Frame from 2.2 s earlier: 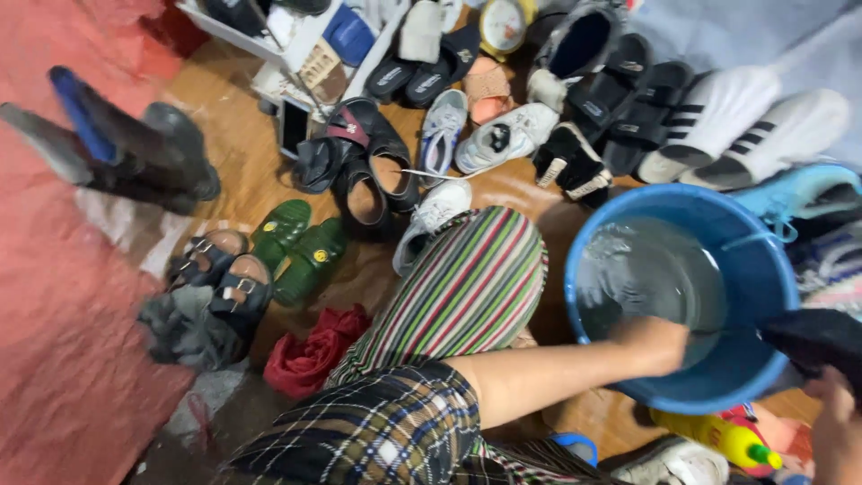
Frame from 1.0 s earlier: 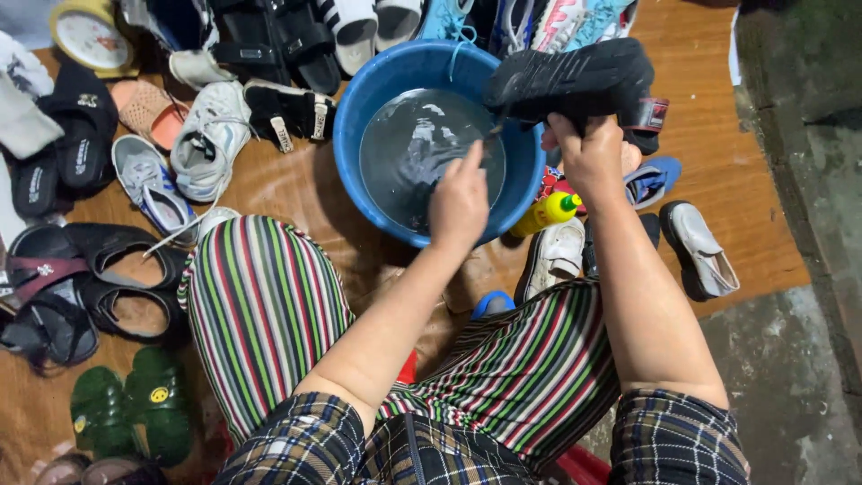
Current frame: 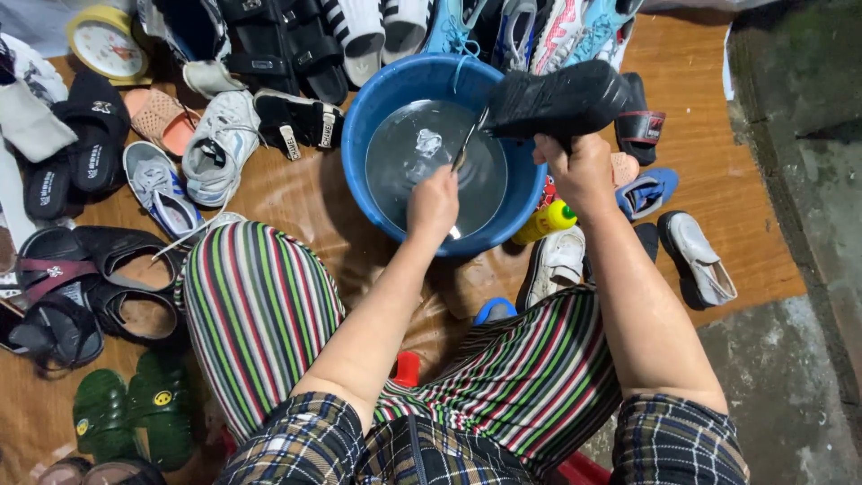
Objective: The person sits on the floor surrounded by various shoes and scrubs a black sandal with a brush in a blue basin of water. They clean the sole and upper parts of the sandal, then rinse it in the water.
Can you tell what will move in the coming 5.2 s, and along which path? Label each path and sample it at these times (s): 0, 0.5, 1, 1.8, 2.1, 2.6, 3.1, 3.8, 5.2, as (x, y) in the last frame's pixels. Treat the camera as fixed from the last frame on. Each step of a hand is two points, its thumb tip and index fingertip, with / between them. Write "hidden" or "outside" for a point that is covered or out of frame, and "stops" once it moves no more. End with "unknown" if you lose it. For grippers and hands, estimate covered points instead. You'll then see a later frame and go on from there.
black platform sandal with maroon strap: (556, 102) (551, 109) (548, 115) (541, 114) (550, 110) (541, 118) (538, 123) (532, 125) (525, 129)
small toothbrush-style scrub brush: (463, 150) (466, 143) (451, 145) (445, 150) (460, 134) (449, 140) (447, 146) (470, 139) (512, 143)
left hand: (453, 178)/(455, 170) (457, 168)/(457, 158) (441, 166)/(445, 161) (436, 164)/(442, 165) (447, 157)/(451, 148) (441, 161)/(445, 154) (440, 166)/(442, 163) (459, 159)/(461, 152) (496, 168)/(500, 152)
right hand: (547, 140)/(538, 155) (546, 146)/(538, 156) (547, 150)/(540, 159) (542, 152)/(534, 165) (549, 147)/(544, 161) (546, 153)/(537, 162) (542, 158)/(533, 165) (537, 159)/(530, 164) (531, 166)/(533, 169)

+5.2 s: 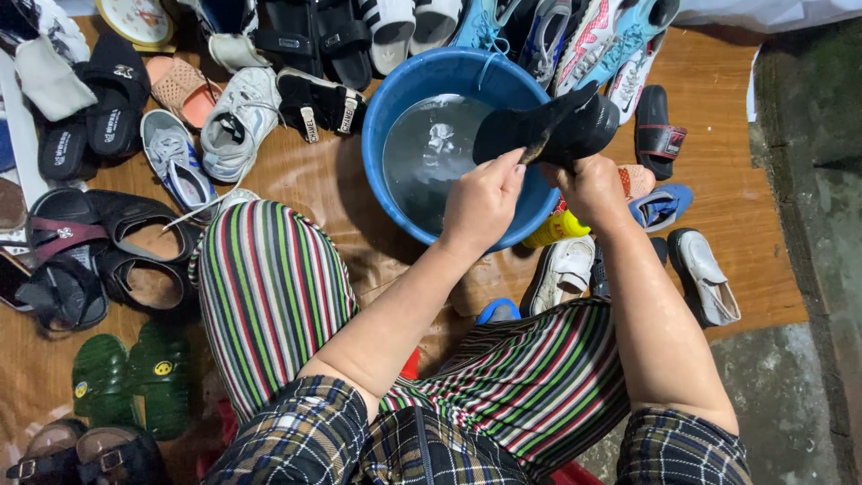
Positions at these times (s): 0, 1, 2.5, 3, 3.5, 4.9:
black platform sandal with maroon strap: (551, 131) (548, 136) (570, 122) (592, 111) (598, 107) (583, 118)
small toothbrush-style scrub brush: (539, 144) (512, 139) (542, 159) (523, 160) (510, 159) (467, 155)
left hand: (520, 168)/(526, 152) (494, 161)/(499, 153) (526, 180)/(530, 164) (511, 183)/(510, 168) (500, 180)/(500, 164) (459, 171)/(460, 167)
right hand: (553, 169)/(555, 173) (544, 171)/(555, 176) (563, 154)/(569, 166) (581, 145)/(584, 153) (593, 148)/(592, 136) (588, 151)/(580, 141)

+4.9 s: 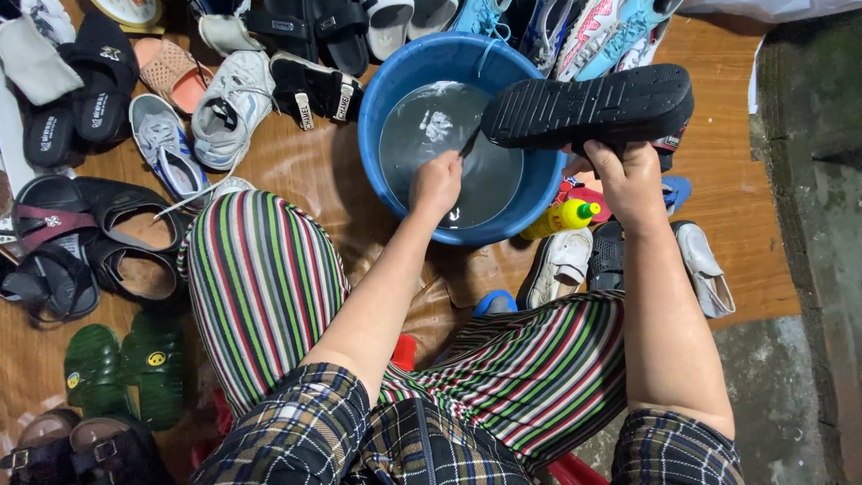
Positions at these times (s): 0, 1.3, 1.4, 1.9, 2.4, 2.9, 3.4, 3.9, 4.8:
black platform sandal with maroon strap: (589, 109) (565, 121) (566, 120) (568, 116) (571, 118) (593, 103) (584, 109) (565, 112) (577, 110)
small toothbrush-style scrub brush: (469, 145) (484, 131) (496, 129) (446, 165) (444, 168) (510, 132) (483, 135) (508, 130) (498, 125)
left hand: (460, 162)/(461, 158) (472, 151)/(478, 146) (482, 147)/(487, 142) (434, 179)/(437, 182) (427, 180)/(431, 188) (496, 155)/(496, 146) (476, 153)/(476, 152) (491, 152)/(493, 142) (486, 143)/(487, 140)
right hand: (593, 144)/(585, 133) (567, 159)/(562, 155) (567, 157)/(561, 154) (573, 155)/(569, 152) (573, 156)/(571, 156) (587, 142)/(584, 140) (581, 143)/(578, 148) (563, 151)/(563, 156) (573, 146)/(571, 155)

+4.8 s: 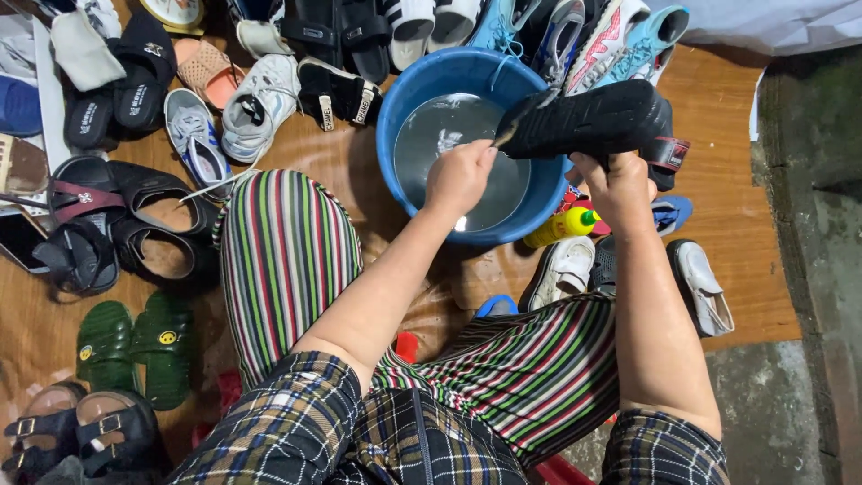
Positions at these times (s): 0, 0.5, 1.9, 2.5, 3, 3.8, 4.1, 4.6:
black platform sandal with maroon strap: (583, 121) (586, 124) (595, 112) (612, 107) (609, 108) (620, 108) (617, 113) (626, 107)
small toothbrush-style scrub brush: (506, 133) (479, 143) (517, 143) (520, 152) (516, 155) (495, 158) (489, 171) (488, 152)
left hand: (494, 150)/(494, 148) (470, 158)/(469, 166) (505, 162)/(504, 151) (510, 172)/(509, 161) (506, 175)/(506, 160) (487, 182)/(484, 169) (480, 189)/(476, 183) (486, 174)/(481, 167)
right hand: (578, 156)/(576, 164) (585, 160)/(581, 152) (595, 151)/(592, 131) (605, 142)/(603, 135) (602, 136)/(597, 137) (616, 130)/(607, 130) (611, 134)/(607, 137) (629, 127)/(610, 134)

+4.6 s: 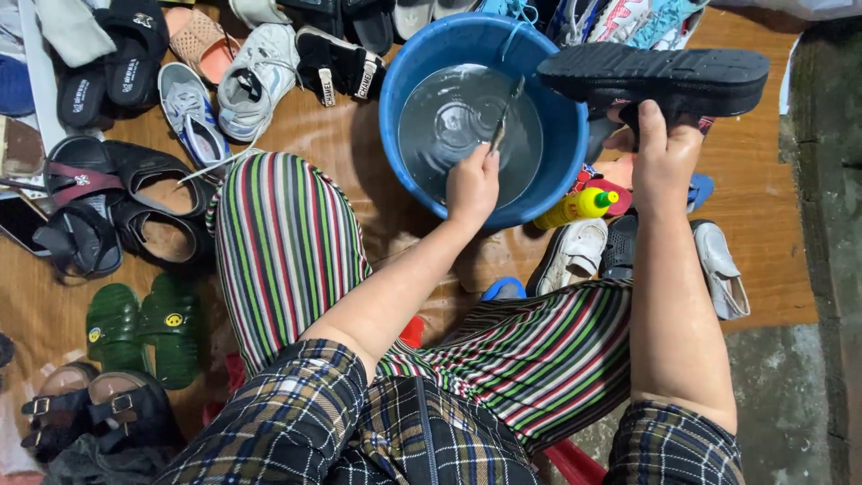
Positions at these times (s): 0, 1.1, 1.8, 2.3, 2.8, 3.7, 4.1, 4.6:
black platform sandal with maroon strap: (652, 81) (581, 118) (545, 125) (517, 104) (488, 109) (460, 136) (474, 135) (485, 121)
small toothbrush-style scrub brush: (500, 131) (558, 144) (531, 108) (543, 114) (501, 126) (553, 120) (573, 118) (573, 156)
left hand: (497, 154)/(492, 147) (543, 167)/(542, 161) (516, 154)/(521, 150) (500, 125)/(513, 144) (487, 114)/(496, 119) (498, 150)/(490, 161) (499, 152)/(507, 150) (506, 156)/(522, 158)
right hand: (654, 103)/(633, 111) (578, 131)/(579, 135) (512, 127)/(523, 133) (531, 111)/(526, 109) (503, 150)/(495, 145) (519, 179)/(518, 184) (591, 147)/(586, 121) (592, 181)/(582, 157)

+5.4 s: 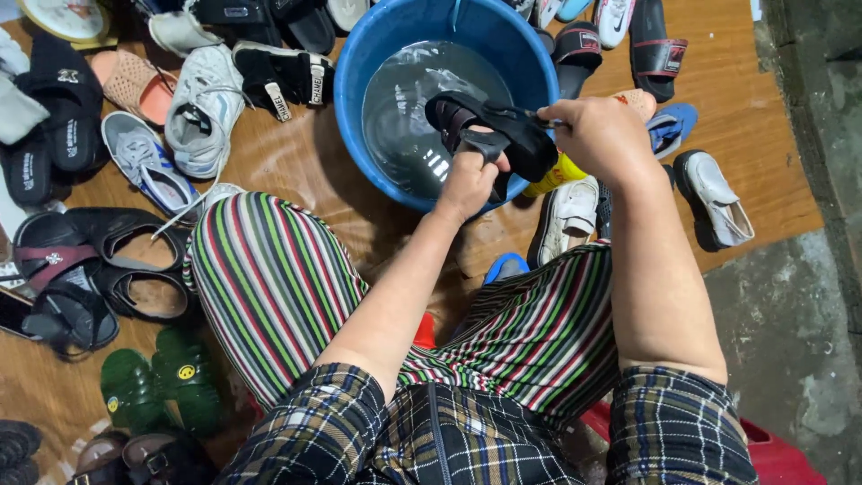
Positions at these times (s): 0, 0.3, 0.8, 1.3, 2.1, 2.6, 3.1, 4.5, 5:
black platform sandal with maroon strap: (490, 132) (476, 125) (471, 123) (468, 118) (453, 102) (450, 134) (471, 129) (457, 124) (446, 115)
small toothbrush-style scrub brush: (539, 119) (569, 136) (551, 121) (541, 97) (511, 113) (508, 96) (513, 113) (477, 118) (474, 130)
left hand: (493, 165)/(510, 172) (483, 156)/(494, 160) (461, 144)/(476, 136) (452, 144)/(451, 138) (434, 138)/(432, 134) (462, 146)/(461, 150) (478, 160)/(481, 146) (472, 141)/(463, 149) (442, 111)/(443, 129)
right hand: (566, 132)/(548, 120) (610, 166)/(595, 135) (582, 147)/(569, 117) (570, 121)/(555, 95) (533, 135)/(515, 107) (499, 130)/(500, 122) (486, 129)/(503, 155) (477, 145)/(484, 172) (489, 149)/(487, 137)

